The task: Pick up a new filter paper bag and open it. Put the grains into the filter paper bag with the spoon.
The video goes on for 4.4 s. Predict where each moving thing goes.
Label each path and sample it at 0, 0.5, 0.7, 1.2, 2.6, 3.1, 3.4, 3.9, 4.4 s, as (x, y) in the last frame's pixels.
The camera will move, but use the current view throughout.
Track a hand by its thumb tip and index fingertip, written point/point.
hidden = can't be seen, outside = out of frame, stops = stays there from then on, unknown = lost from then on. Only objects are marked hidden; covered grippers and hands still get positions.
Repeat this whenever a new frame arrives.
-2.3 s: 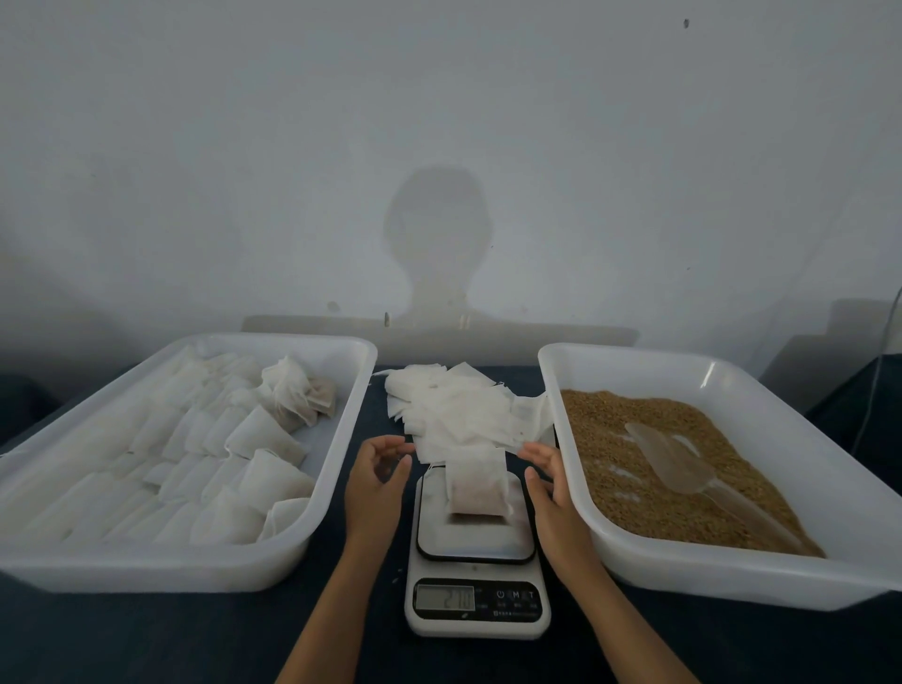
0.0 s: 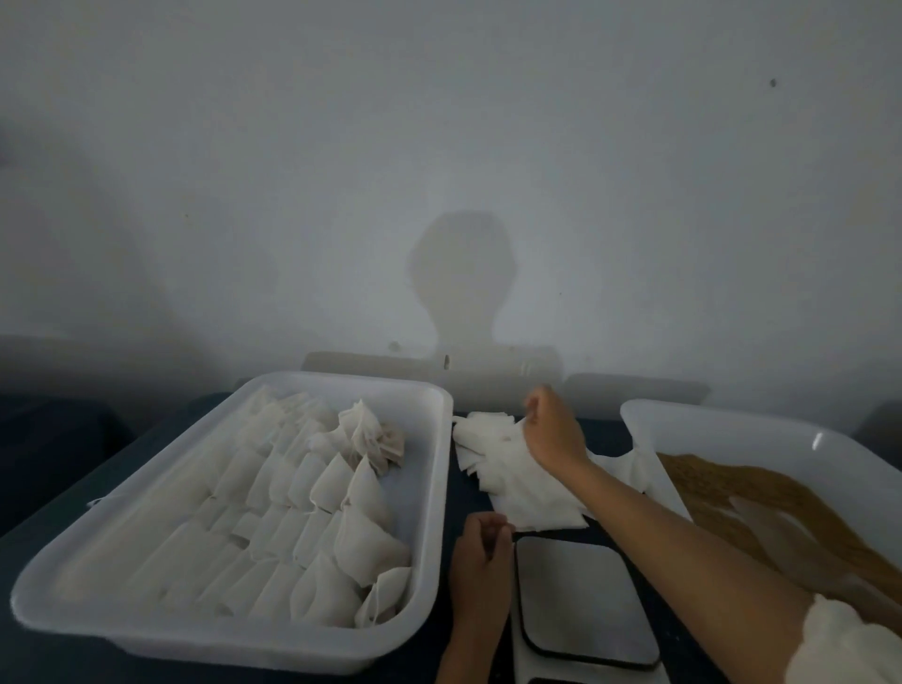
white filter paper bag: hidden (559, 470) (558, 470) (584, 453) (828, 556) (822, 565) stops
left hand: (476, 516)/(479, 513) (511, 535)/(513, 526) (512, 534)/(513, 524) (510, 533)/(513, 522) (826, 531)/(826, 551) (817, 520)/(817, 554) (855, 551)/(821, 560) (835, 545)/(832, 561) (799, 561)/(838, 571)
right hand: (534, 412)/(525, 407) (540, 497)/(579, 465) (549, 494)/(564, 462) (569, 443)/(598, 450) (822, 532)/(813, 548) (814, 535)/(787, 541) (819, 533)/(775, 523) (819, 524)/(776, 534) (818, 562)/(772, 533)

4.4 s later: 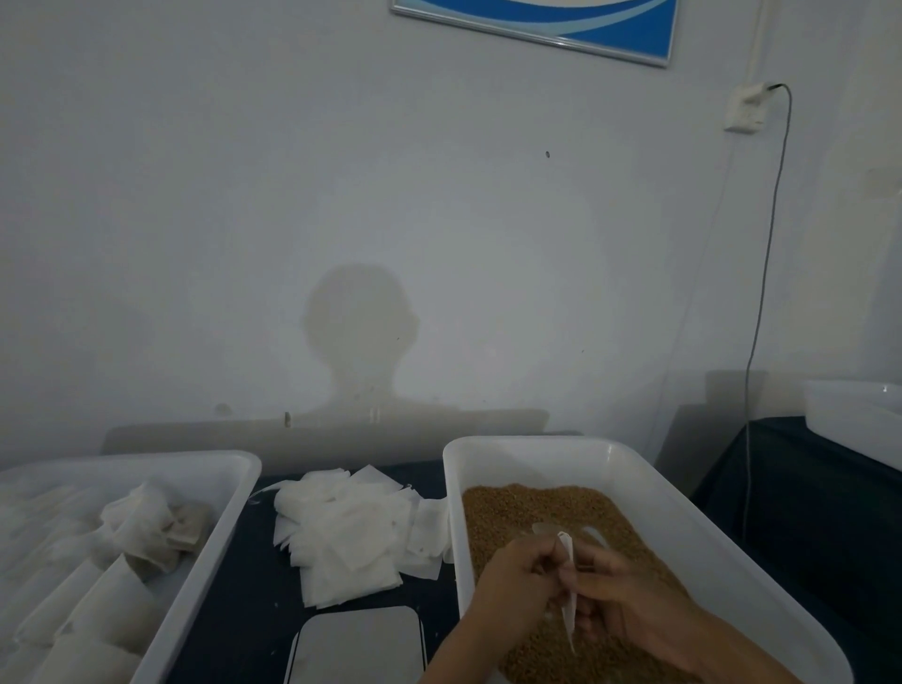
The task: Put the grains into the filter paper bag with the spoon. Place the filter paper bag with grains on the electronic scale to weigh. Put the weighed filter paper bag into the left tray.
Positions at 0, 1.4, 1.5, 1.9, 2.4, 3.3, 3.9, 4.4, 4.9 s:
white filter paper bag: (568, 585) (566, 590) (566, 591) (567, 595) (570, 592) (572, 598) (573, 597) (522, 582) (534, 638)
clear plastic scoop: (556, 546) (556, 546) (556, 546) (556, 546) (556, 546) (556, 546) (556, 546) (590, 566) (615, 542)
left hand: (555, 582)/(568, 590) (563, 559)/(571, 581) (563, 562)/(574, 585) (563, 558)/(568, 581) (584, 569)/(571, 575) (569, 564)/(574, 584) (560, 572)/(560, 593) (525, 547)/(508, 556) (552, 589)/(529, 598)
right hand: (552, 585)/(532, 560) (559, 566)/(544, 573) (559, 563)/(544, 574) (562, 579)/(545, 585) (571, 557)/(542, 561) (567, 552)/(551, 584) (576, 564)/(573, 588) (613, 584)/(610, 559) (631, 527)/(639, 520)

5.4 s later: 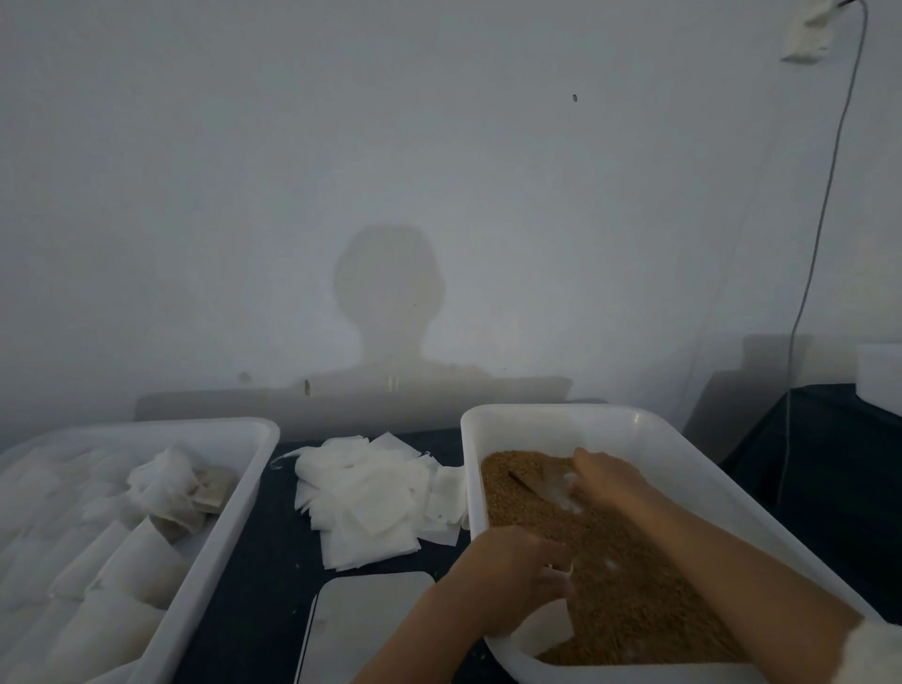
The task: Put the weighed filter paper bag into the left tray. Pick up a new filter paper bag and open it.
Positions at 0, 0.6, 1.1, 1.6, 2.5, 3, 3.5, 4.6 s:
white filter paper bag: (545, 618) (548, 580) (583, 550) (563, 563) (559, 555) (543, 550) (504, 472) (376, 597)
clear plastic scoop: (560, 482) (626, 483) (677, 525) (659, 532) (651, 493) (620, 595) (591, 588) (583, 594)
left hand: (573, 572)/(559, 568) (562, 538)/(566, 534) (576, 556)/(571, 547) (579, 561)/(568, 548) (559, 531)/(557, 531) (532, 501)/(539, 510) (469, 435)/(471, 447) (360, 583)/(342, 599)
right hand: (576, 477)/(581, 476) (671, 482)/(682, 488) (736, 517)/(746, 519) (711, 512)/(714, 506) (698, 478)/(693, 459) (661, 582)/(655, 569) (627, 582)/(624, 570) (400, 570)/(401, 588)

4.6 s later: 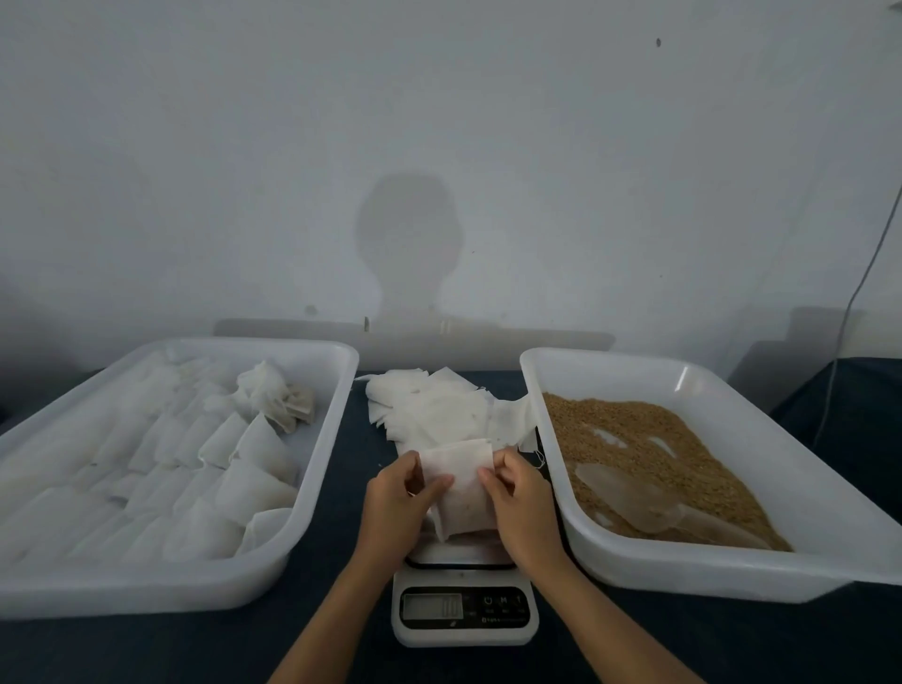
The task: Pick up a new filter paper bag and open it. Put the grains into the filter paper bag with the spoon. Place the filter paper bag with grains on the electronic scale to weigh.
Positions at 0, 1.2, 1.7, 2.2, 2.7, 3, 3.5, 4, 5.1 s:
white filter paper bag: (461, 488) (460, 497) (458, 491) (353, 389) (277, 437) (282, 438) (277, 445) (272, 453) (272, 453)
white filter paper bag: hidden hidden hidden hidden hidden hidden (436, 420) (432, 419) (449, 384)
left hand: (448, 476)/(432, 487) (396, 464)/(396, 452) (460, 468)/(440, 440) (347, 361)/(342, 370) (274, 427)/(271, 417) (281, 432)/(273, 417) (344, 364)/(341, 358) (397, 398)/(395, 395) (450, 409)/(446, 400)
right hand: (482, 468)/(483, 482) (507, 490)/(501, 460) (461, 452)/(458, 438) (356, 359)/(355, 330) (283, 441)/(287, 447) (292, 419)/(280, 430) (436, 435)/(441, 399) (448, 412)/(443, 407) (438, 382)/(456, 388)

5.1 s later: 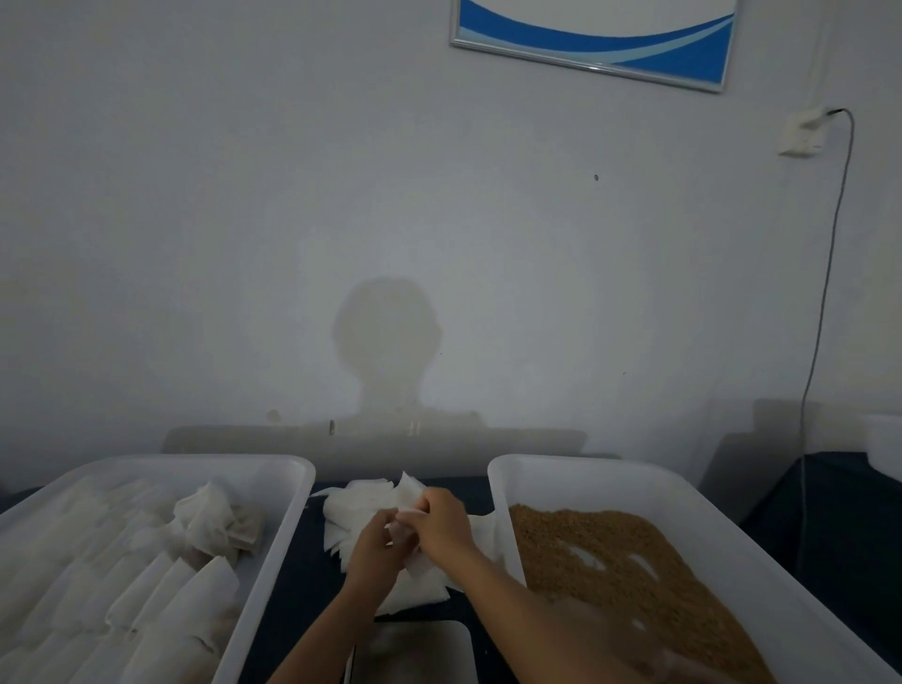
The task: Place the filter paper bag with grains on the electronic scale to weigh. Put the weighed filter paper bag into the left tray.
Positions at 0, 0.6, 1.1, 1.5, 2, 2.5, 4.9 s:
white filter paper bag: (409, 508) (437, 526) (526, 556) (613, 601) (628, 617) (628, 617) hidden
left hand: (410, 536)/(406, 525) (414, 514)/(427, 522) (502, 529)/(521, 555) (627, 560)/(619, 589) (632, 583)/(622, 609) (627, 574)/(631, 604) unknown
right hand: (397, 506)/(415, 515) (455, 500)/(470, 514) (528, 538)/(543, 561) (603, 536)/(616, 582) (610, 569)/(598, 584) (612, 559)/(594, 569) unknown

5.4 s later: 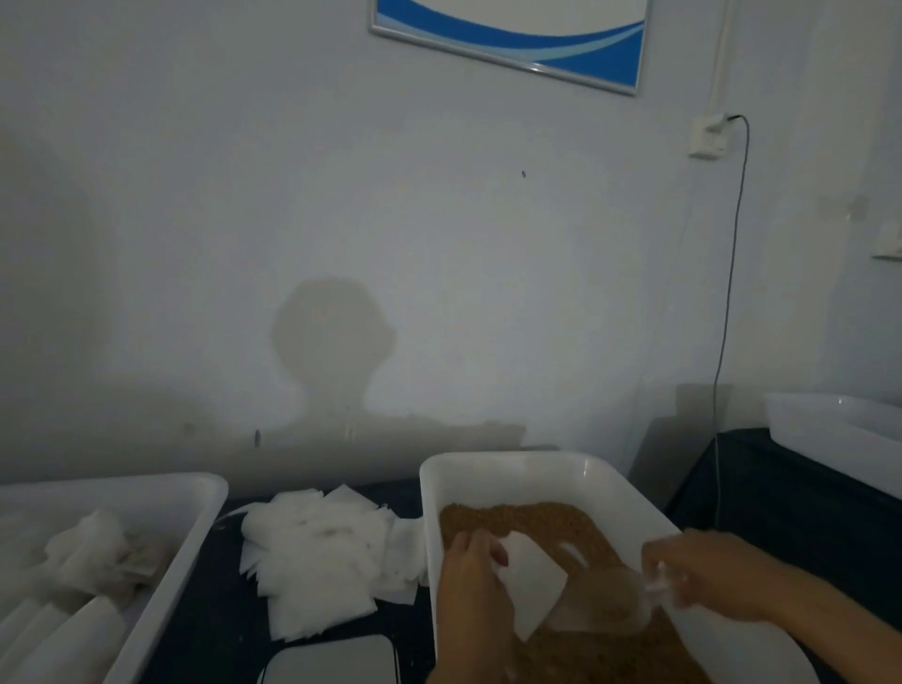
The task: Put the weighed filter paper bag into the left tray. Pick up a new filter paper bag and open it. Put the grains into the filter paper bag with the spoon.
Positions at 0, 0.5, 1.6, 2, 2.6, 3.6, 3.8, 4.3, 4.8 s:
white filter paper bag: (530, 581) (499, 551) (518, 606) (522, 601) (514, 599) (503, 583) (505, 589) (511, 615) (508, 619)
clear plastic scoop: (613, 599) (567, 637) (603, 594) (600, 595) (587, 570) (566, 678) (570, 673) (599, 561) (576, 555)
left hand: (478, 566)/(500, 555) (460, 555)/(472, 531) (502, 573)/(515, 568) (506, 578)/(524, 563) (506, 565)/(515, 570) (492, 545)/(497, 549) (494, 550)/(499, 553) (509, 562)/(513, 570) (504, 566)/(511, 571)
right hand: (672, 590)/(651, 573) (606, 615)/(606, 613) (665, 611)/(648, 611) (657, 591)/(630, 575) (631, 540)/(608, 525) (602, 645)/(576, 647) (631, 651)/(592, 640) (664, 554)/(629, 531) (636, 514)/(598, 505)

